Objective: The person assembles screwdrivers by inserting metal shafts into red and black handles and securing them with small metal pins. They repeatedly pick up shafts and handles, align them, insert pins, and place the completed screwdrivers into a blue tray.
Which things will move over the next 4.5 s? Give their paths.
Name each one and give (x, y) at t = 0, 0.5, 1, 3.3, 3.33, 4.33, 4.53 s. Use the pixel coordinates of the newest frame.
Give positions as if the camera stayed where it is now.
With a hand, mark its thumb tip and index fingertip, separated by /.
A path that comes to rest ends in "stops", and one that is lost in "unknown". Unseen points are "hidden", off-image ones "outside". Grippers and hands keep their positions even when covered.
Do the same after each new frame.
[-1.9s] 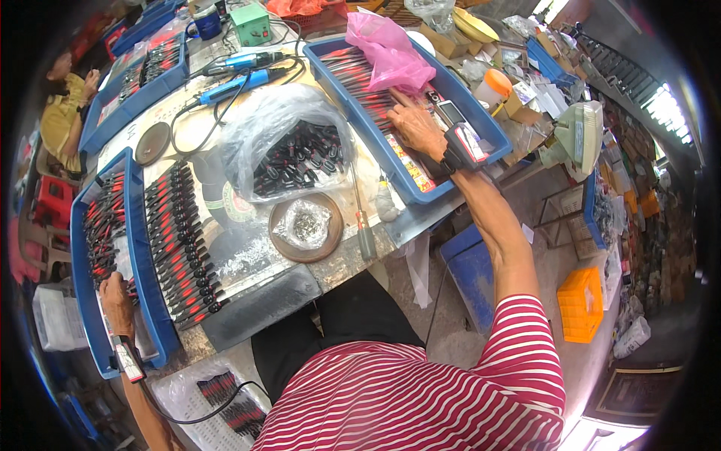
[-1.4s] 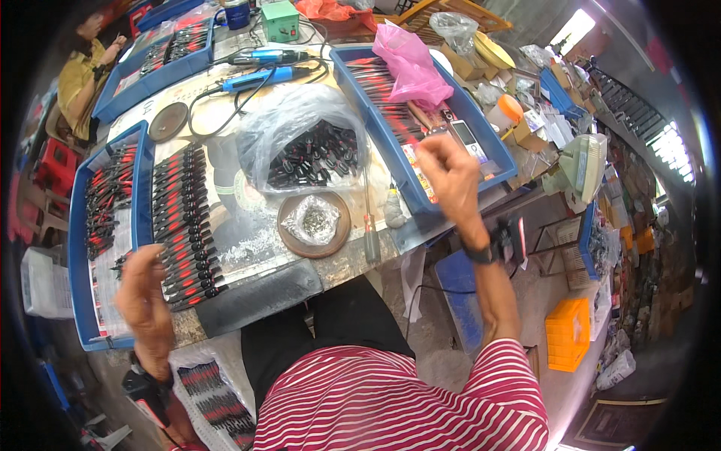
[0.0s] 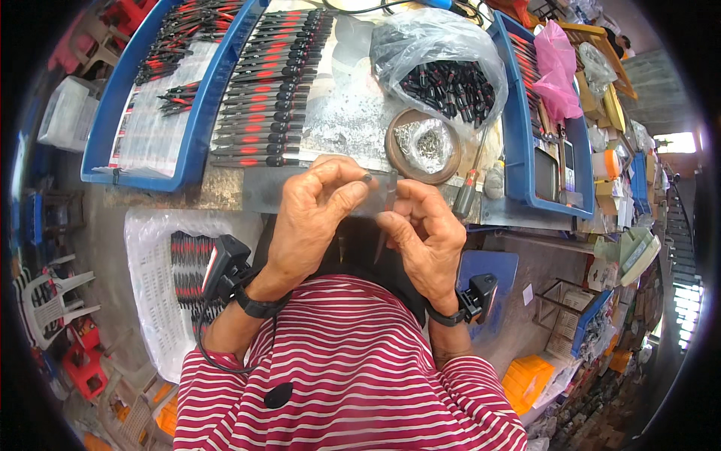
red and black handle piece: (366, 178) (374, 189) (368, 191) (372, 190) (372, 190) (383, 190) (378, 193)
red and black handle piece with metal tip: (389, 204) (371, 234) (369, 237) (377, 194) (378, 194) (388, 195) (383, 198)
black plastic cap: hidden hidden hidden (459, 115) (460, 115) (424, 173) (410, 182)
left hand: (362, 183)/(371, 180) (377, 195)/(376, 193) (374, 195)/(372, 194) (374, 199)/(372, 188) (373, 200)/(372, 191) (383, 201)/(381, 186) (379, 204)/(377, 189)
right hand: (381, 214)/(391, 185) (374, 223)/(386, 180) (370, 220)/(381, 179) (463, 121)/(467, 113) (462, 122)/(467, 116) (440, 162)/(437, 159) (430, 174)/(425, 169)

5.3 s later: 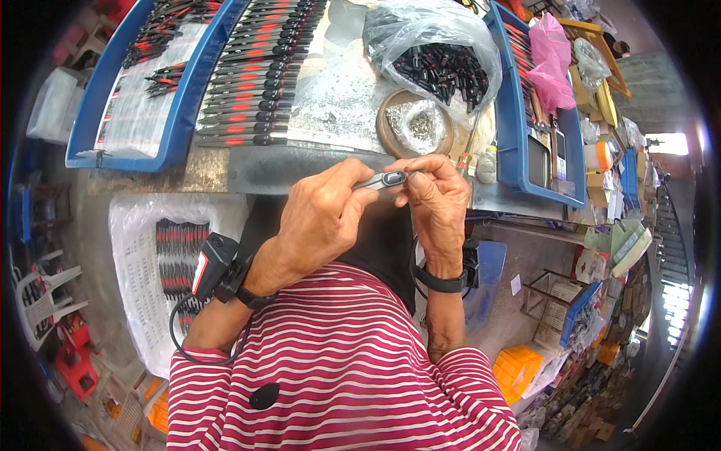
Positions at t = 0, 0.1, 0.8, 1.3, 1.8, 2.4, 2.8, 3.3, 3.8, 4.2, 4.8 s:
red and black handle piece: (366, 182) (364, 183) (343, 202) (342, 216) hidden hidden hidden (354, 206) (335, 197) (342, 181) (356, 174)
red and black handle piece with metal tip: (371, 186) (368, 187) (347, 205) (343, 218) hidden hidden hidden hidden (337, 199) (344, 183) hidden
black plastic cap: (393, 178) (390, 180) (382, 195) (364, 216) (356, 253) (358, 274) (365, 265) (373, 204) (361, 191) (365, 173) (370, 166)
left hand: (368, 192)/(365, 181) (368, 194)/(364, 183) (360, 207)/(361, 204) (344, 225)/(345, 215) (344, 262)/(341, 248) (346, 281)/(345, 271) (352, 271)/(351, 263) (357, 216)/(362, 197) (352, 203)/(350, 186) (350, 186)/(355, 171) (362, 179)/(360, 168)
right hand: (416, 172)/(410, 165) (413, 175)/(407, 167) (399, 193)/(394, 185) (376, 214)/(373, 203) (363, 257)/(363, 247) (363, 279)/(365, 271) (368, 271)/(370, 261) (436, 168)/(436, 161) (428, 135)/(428, 134) (429, 132)/(431, 130) (385, 166)/(385, 170)

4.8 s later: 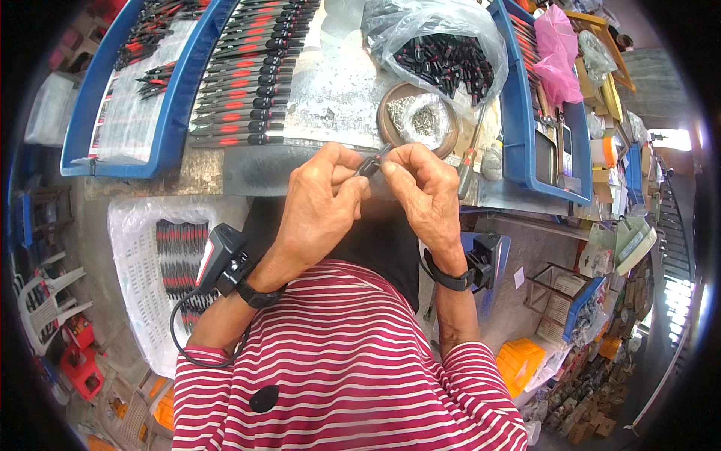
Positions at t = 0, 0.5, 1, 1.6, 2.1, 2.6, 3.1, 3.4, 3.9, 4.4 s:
red and black handle piece: (356, 174) (353, 176) (357, 184) hidden hidden hidden (344, 211) (336, 213) (330, 213) (345, 211)
black plastic cap: (371, 165) (366, 167) (371, 175) (370, 188) (363, 183) (367, 188) (364, 194) stops
small metal pin: (381, 165) (374, 165) (375, 175) (374, 186) (368, 181) (368, 186) (365, 193) (362, 193) (361, 192) hidden
left hand: (362, 179)/(361, 167) (358, 176)/(354, 165) (360, 189)/(362, 178) (368, 197)/(361, 184) (358, 189)/(352, 181) (361, 187)/(361, 187) (358, 186)/(356, 195) (354, 183)/(353, 196) (352, 184)/(350, 198) (359, 186)/(356, 194)
right hand: (387, 165)/(387, 169) (377, 168)/(386, 173) (383, 167)/(375, 161) (386, 179)/(378, 179) (379, 176)/(370, 174) (378, 182)/(370, 178) (370, 187)/(365, 186) (369, 184)/(363, 188) (368, 183)/(362, 188) (376, 181)/(366, 185)

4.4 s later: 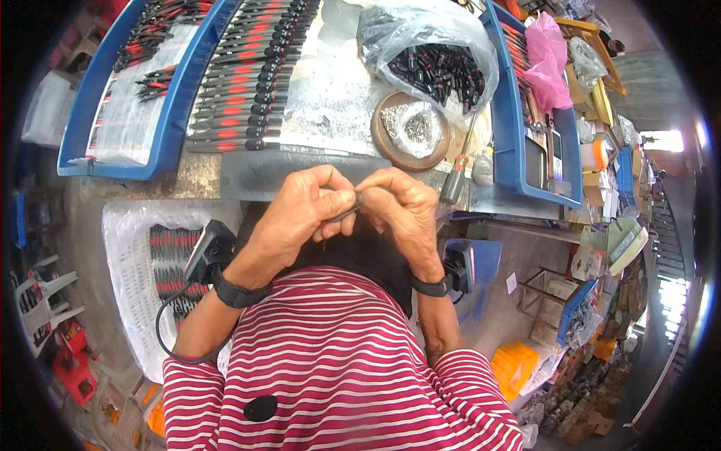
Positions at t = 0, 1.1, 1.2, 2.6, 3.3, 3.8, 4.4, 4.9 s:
red and black handle piece: (340, 215) (335, 175) (335, 175) (340, 172) (336, 193) (332, 211) (338, 215) (340, 218)
black plastic cap: (357, 201) (348, 163) (348, 162) (353, 164) (355, 177) (355, 188) (358, 193) (360, 197)
small metal pin: hidden hidden hidden (360, 161) (356, 175) (355, 184) (358, 189) (360, 193)
left hand: (354, 191)/(351, 199) (338, 176)/(341, 168) (338, 175)/(341, 167) (344, 179)/(343, 168) (348, 182)/(348, 177) (350, 182)/(343, 191) (353, 187)/(344, 198) (353, 192)/(348, 201)
right hand: (370, 186)/(361, 190) (427, 134)/(429, 134) (428, 134)/(430, 134) (363, 167)/(370, 160) (368, 165)/(359, 159) (363, 170)/(352, 177) (367, 177)/(358, 187) (367, 180)/(359, 191)

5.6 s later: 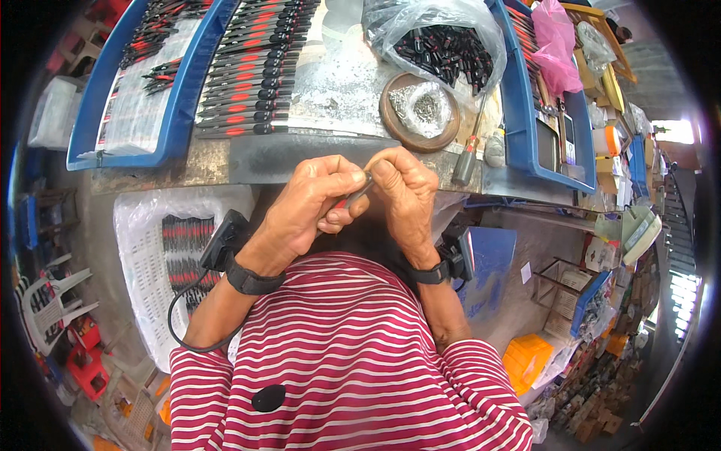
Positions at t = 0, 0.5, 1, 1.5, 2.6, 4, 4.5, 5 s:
red and black handle piece: (351, 200) (350, 209) (347, 197) hidden hidden hidden (247, 63) (244, 67)
black plastic cap: (370, 179) (372, 189) (368, 187) (366, 185) (363, 196) hidden (290, 58) (282, 56)
left hand: (361, 173)/(358, 182) (364, 181)/(360, 188) (370, 196)/(362, 179) (362, 194)/(355, 181) (359, 196)/(352, 191) (302, 192)/(308, 164) (139, 79)/(148, 61) (146, 76)/(153, 66)
right hand: (373, 161)/(368, 172) (379, 170)/(370, 178) (386, 171)/(375, 173) (386, 173)/(374, 178) (368, 182)/(360, 188) (319, 193)/(309, 177) (298, 66)/(299, 55) (287, 53)/(286, 45)

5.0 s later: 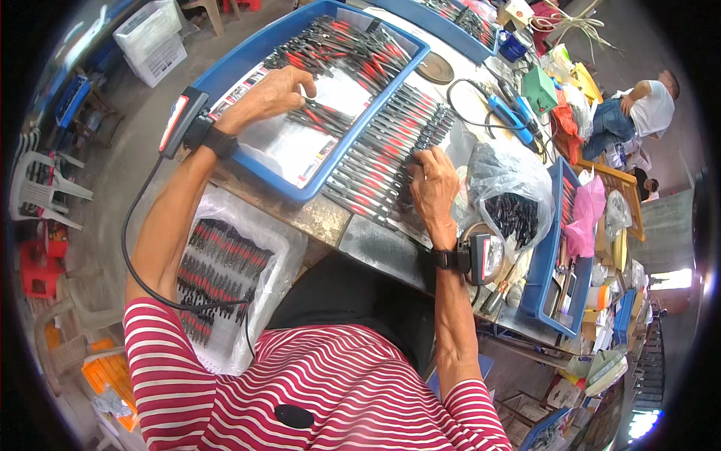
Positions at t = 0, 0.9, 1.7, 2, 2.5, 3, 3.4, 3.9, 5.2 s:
left hand: (299, 100)/(306, 94) (332, 116)/(340, 112) (348, 76)/(350, 73) (434, 184)/(434, 185) (539, 424)/(542, 406) outside/(606, 442) outside/(583, 449) outside (502, 373)/(488, 367)
right hand: (414, 165)/(418, 160) (417, 163)/(420, 156) (510, 282)/(517, 276) (553, 310)/(557, 306) (556, 273)/(555, 270) (551, 265)/(551, 260) (548, 258)/(550, 252) (549, 257)/(552, 250) (563, 249)/(567, 246)

